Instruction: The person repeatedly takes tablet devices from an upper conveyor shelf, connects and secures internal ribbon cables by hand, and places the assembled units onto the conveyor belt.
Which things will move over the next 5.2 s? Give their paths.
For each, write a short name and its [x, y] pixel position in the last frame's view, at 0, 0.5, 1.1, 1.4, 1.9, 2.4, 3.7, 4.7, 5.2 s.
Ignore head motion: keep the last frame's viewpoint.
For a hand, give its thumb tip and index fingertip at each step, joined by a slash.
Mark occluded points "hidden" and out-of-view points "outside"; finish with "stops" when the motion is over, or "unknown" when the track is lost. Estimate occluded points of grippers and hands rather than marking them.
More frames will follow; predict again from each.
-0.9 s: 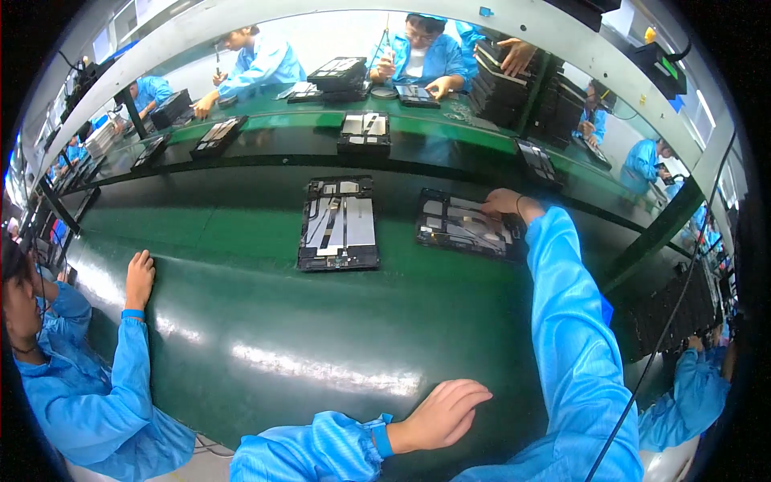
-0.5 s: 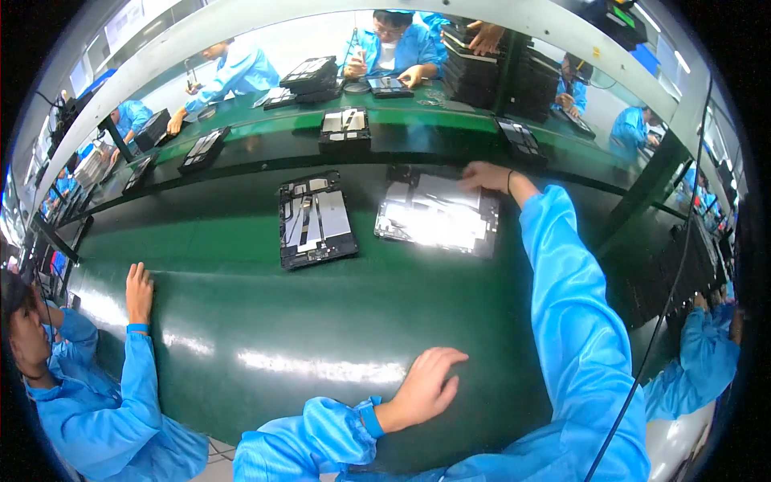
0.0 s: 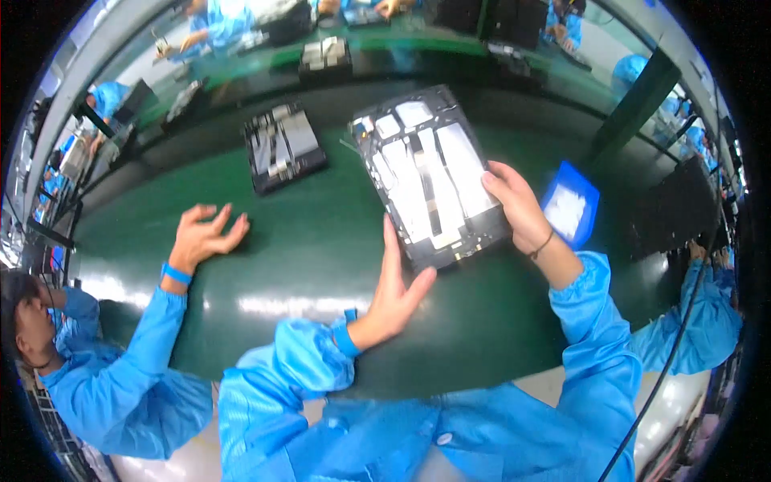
open tablet assembly: [428, 177] [439, 279] stops
wide black ribbon cable: [425, 183] [425, 183] [448, 351] [447, 323] [443, 282] [439, 278] [439, 284] stops
narrow black ribbon cable: [448, 175] [448, 175] [448, 175] [448, 175] [448, 175] [448, 175] [463, 374] [465, 283] [457, 282]
white adhesive backing strip: hidden hidden [442, 316] [535, 216] hidden hidden hidden hidden hidden
left hand: [429, 272]/[386, 221] [421, 321]/[413, 281] [421, 343]/[433, 340] [427, 325]/[435, 325] [439, 285]/[436, 277] [431, 268]/[430, 242] [457, 337]/[463, 339] [465, 285]/[458, 281] [456, 282]/[445, 277]
right hand: [484, 173]/[482, 164] [496, 299]/[500, 260] [448, 320]/[448, 309] [546, 219]/[550, 215] [476, 326]/[462, 300] [469, 294]/[464, 268] [566, 209]/[569, 203] [481, 336]/[481, 326] [476, 333]/[473, 323]

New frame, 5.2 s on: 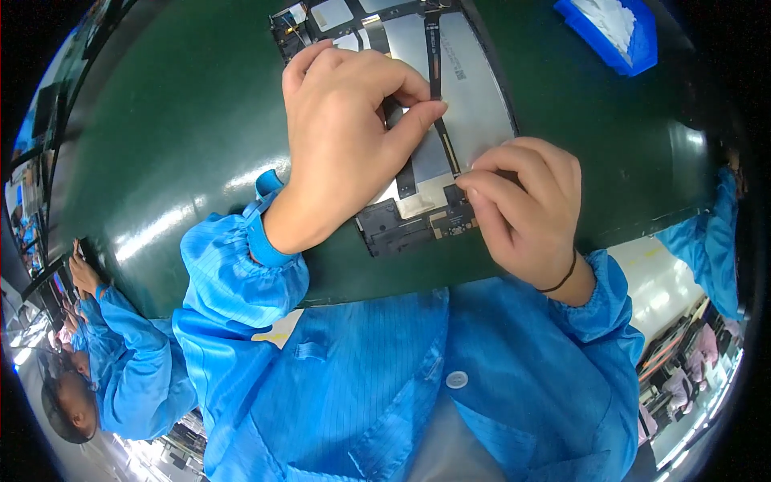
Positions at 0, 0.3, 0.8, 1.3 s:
open tablet assembly: [401, 118] [401, 118] [401, 118] [415, 100]
left hand: [433, 108]/[411, 103] [428, 109]/[407, 104] [426, 114]/[414, 81] [381, 144]/[309, 81]
right hand: [480, 192]/[474, 179] [477, 195]/[470, 182] [473, 216]/[467, 194] [497, 125]/[509, 60]

